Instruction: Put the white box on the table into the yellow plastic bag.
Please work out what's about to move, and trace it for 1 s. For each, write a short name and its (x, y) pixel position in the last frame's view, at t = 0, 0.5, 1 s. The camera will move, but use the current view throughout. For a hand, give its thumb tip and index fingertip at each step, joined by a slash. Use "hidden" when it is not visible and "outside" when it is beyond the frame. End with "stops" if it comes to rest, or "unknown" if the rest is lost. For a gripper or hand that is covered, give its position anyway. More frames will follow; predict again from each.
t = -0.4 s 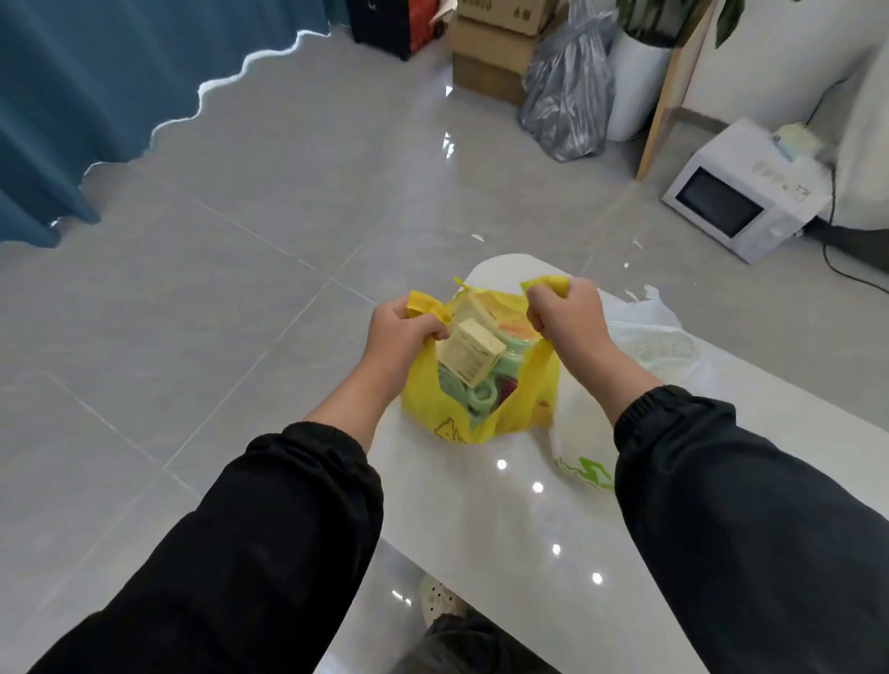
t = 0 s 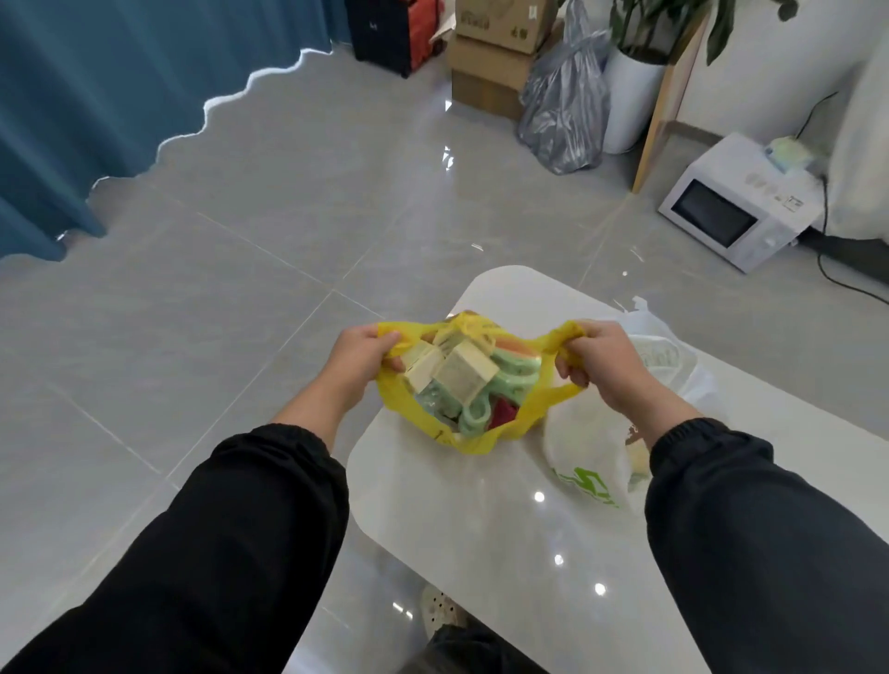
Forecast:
left hand: (395, 338)/(399, 346) (396, 325)/(389, 337) (439, 358)/(429, 365)
right hand: (578, 362)/(555, 358) (599, 334)/(601, 345) (543, 353)/(540, 366)

